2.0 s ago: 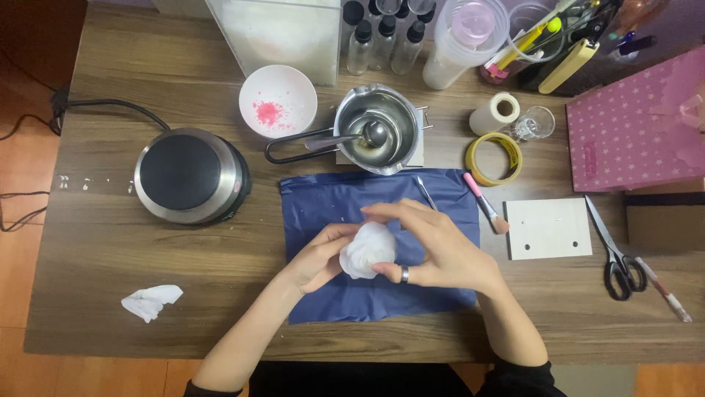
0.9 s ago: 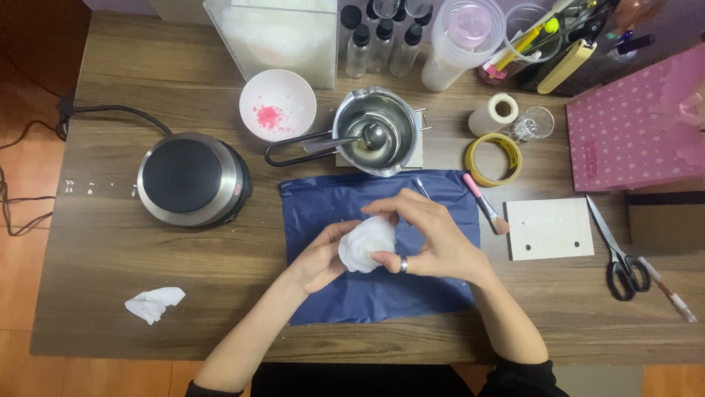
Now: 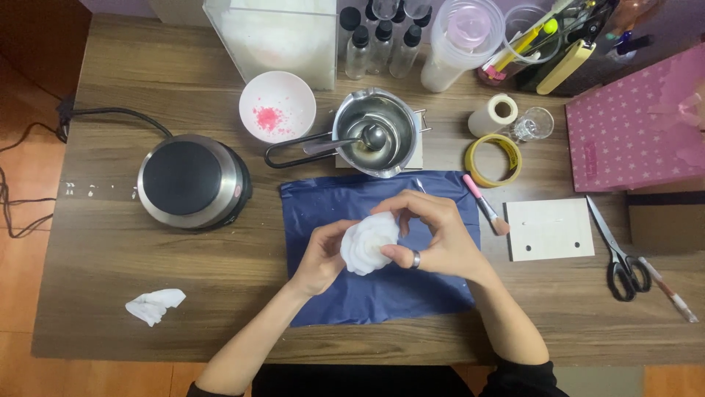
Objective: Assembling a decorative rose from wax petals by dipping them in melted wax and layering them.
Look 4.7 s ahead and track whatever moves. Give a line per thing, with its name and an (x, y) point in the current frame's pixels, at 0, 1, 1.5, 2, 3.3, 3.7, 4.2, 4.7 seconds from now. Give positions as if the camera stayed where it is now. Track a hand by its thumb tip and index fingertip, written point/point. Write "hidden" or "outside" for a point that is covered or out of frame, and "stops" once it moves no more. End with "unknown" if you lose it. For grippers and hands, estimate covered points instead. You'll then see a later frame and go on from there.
white wax rose: (369, 244) (350, 238) (350, 241) (354, 230) (350, 225) (350, 232) (351, 240) (353, 243)
left hand: (362, 249)/(372, 229) (358, 246)/(359, 230) (358, 248)/(356, 238) (349, 238)/(355, 216) (344, 231)/(349, 209) (343, 238)/(349, 216) (348, 248)/(353, 223) (348, 252)/(354, 228)
right hand: (379, 253)/(375, 214) (377, 230)/(374, 228) (382, 226)/(381, 235) (375, 237)/(368, 236) (371, 227)/(369, 226) (377, 236)/(370, 234) (382, 246)/(371, 242) (383, 249)/(374, 249)

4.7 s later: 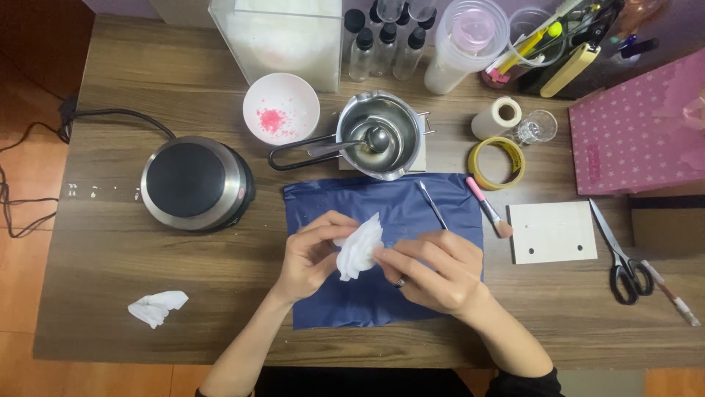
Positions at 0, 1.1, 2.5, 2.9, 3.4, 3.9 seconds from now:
white wax rose: (359, 247) (357, 231) (354, 228) (355, 230) stops
left hand: (354, 256)/(360, 231) (356, 242)/(349, 224) (341, 237)/(344, 214) (343, 235)/(341, 214) (348, 241)/(350, 225) (345, 240)/(347, 225)
right hand: (389, 254)/(381, 253) (368, 231)/(372, 230) (365, 227)/(370, 229) (368, 228)/(371, 231) stops

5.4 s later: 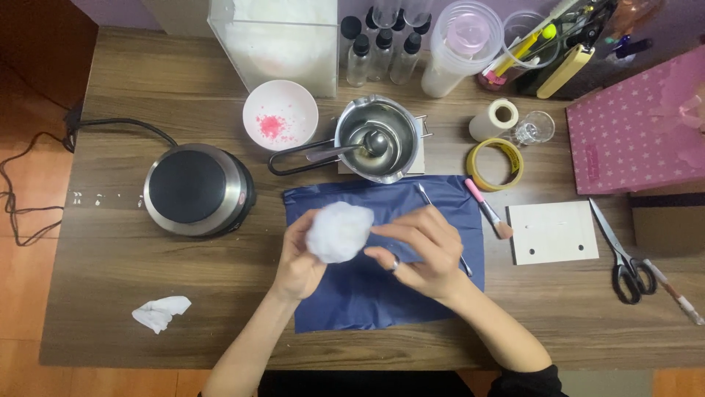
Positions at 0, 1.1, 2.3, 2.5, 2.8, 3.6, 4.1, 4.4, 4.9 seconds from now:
white wax rose: (339, 232) (349, 230) (338, 205) (337, 204) (334, 202) (319, 193) (317, 181) (325, 167) (340, 169)
metal spoon: (347, 147) (347, 147) (364, 136) (389, 120) (406, 118) (417, 131) (435, 131) (444, 127) (442, 137)
left hand: (334, 242)/(339, 214) (339, 238)/(342, 212) (328, 205)/(341, 192) (324, 206)/(337, 193) (321, 203)/(331, 191) (314, 201)/(307, 181) (326, 192)/(307, 162) (335, 179)/(314, 154) (351, 179)/(338, 154)
right hand: (371, 243)/(374, 230) (374, 239)/(372, 236) (356, 133)/(357, 121) (390, 101)/(402, 103) (434, 88)/(426, 97) (456, 106)/(445, 114) (485, 104)/(470, 114) (503, 94)/(484, 105) (502, 95)/(484, 105)

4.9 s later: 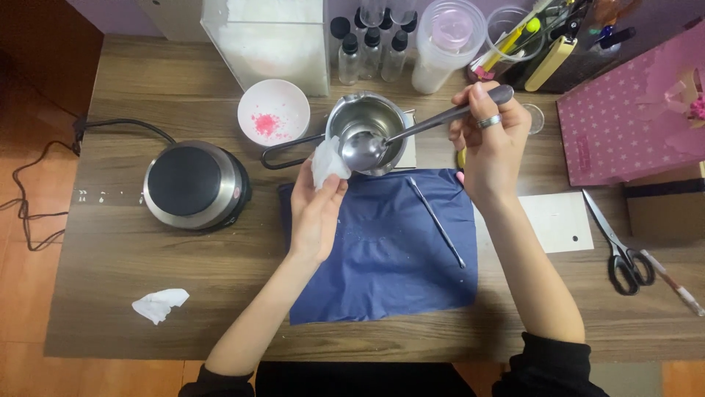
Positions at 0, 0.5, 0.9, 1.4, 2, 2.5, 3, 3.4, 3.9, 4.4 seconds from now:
white wax rose: (328, 162) (335, 169) (334, 169) (335, 170) (335, 172) (334, 172) (328, 175) (333, 187) stops
metal spoon: (423, 127) (427, 132) (425, 131) (428, 133) (430, 136) (430, 137) (430, 137) (444, 123) (432, 127) (442, 132)
left hand: (339, 171)/(327, 148) (344, 182)/(336, 162) (342, 179)/(331, 158) (344, 181)/(330, 158) (346, 181)/(330, 159) (344, 182)/(329, 160) (338, 186)/(329, 157) (335, 203)/(335, 159) (341, 206)/(336, 157) (342, 206)/(334, 159)
right hand: (479, 84)/(463, 95) (479, 90)/(463, 106) (475, 90)/(460, 108) (475, 93)/(458, 112) (475, 95)/(458, 114) (476, 98)/(459, 116) (492, 90)/(474, 108) (504, 85)/(488, 97) (482, 97)/(466, 107) (499, 100)/(479, 110)

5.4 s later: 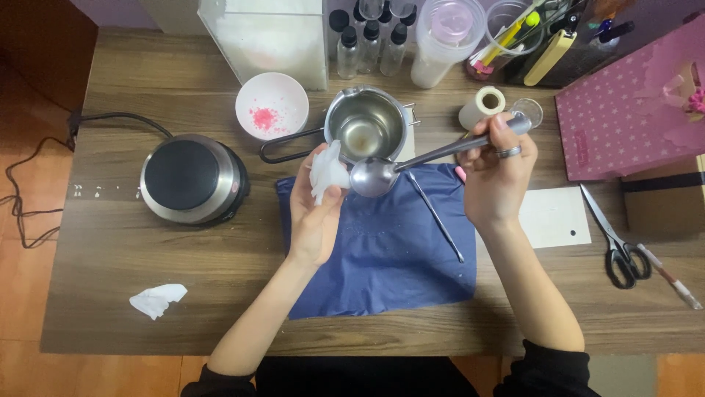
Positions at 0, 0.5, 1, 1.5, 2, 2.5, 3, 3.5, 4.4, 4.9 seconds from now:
white wax rose: (328, 172) (329, 173) (329, 174) (329, 175) (329, 176) (329, 177) (329, 177) (333, 183) stops
metal spoon: (437, 153) (439, 152) (443, 153) (443, 152) (443, 152) (444, 152) (445, 154) (451, 152) (448, 136) (443, 130)
left hand: (342, 182)/(325, 143) (343, 184)/(323, 145) (344, 183)/(322, 146) (344, 184)/(320, 148) (343, 185)/(319, 149) (343, 185)/(318, 149) (344, 185)/(318, 148) (348, 197)/(329, 153) (351, 201)/(328, 158) (349, 202)/(327, 159)
right hand: (501, 114)/(477, 128) (506, 112)/(480, 130) (506, 115)/(480, 136) (505, 116)/(481, 138) (503, 117)/(481, 138) (504, 116)/(482, 136) (502, 118)/(482, 139) (523, 113)/(496, 132) (509, 92)/(493, 117) (499, 81)/(485, 111)

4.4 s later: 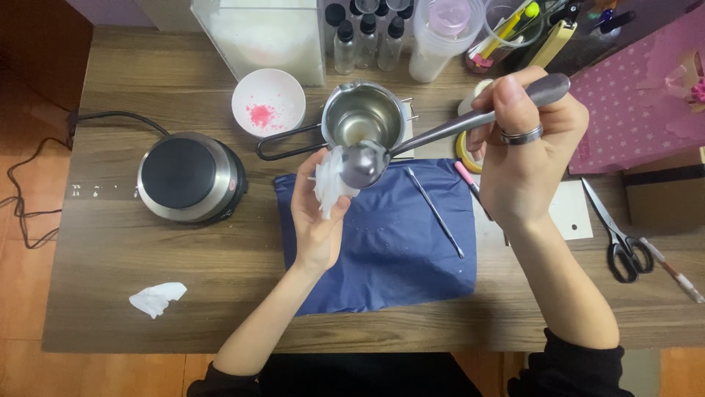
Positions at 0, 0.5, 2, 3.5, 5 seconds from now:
white wax rose: (333, 182) (332, 185) (319, 185) (328, 183) (330, 185)
metal spoon: (443, 130) (437, 124) (458, 125) (446, 117) (443, 114)
left hand: (346, 198)/(324, 155) (345, 198)/(322, 155) (329, 206)/(313, 153) (344, 198)/(319, 149) (345, 204)/(323, 154)
right hand: (504, 84)/(489, 110) (493, 73)/(480, 104) (550, 66)/(518, 90) (509, 59)/(485, 89) (473, 53)/(461, 90)

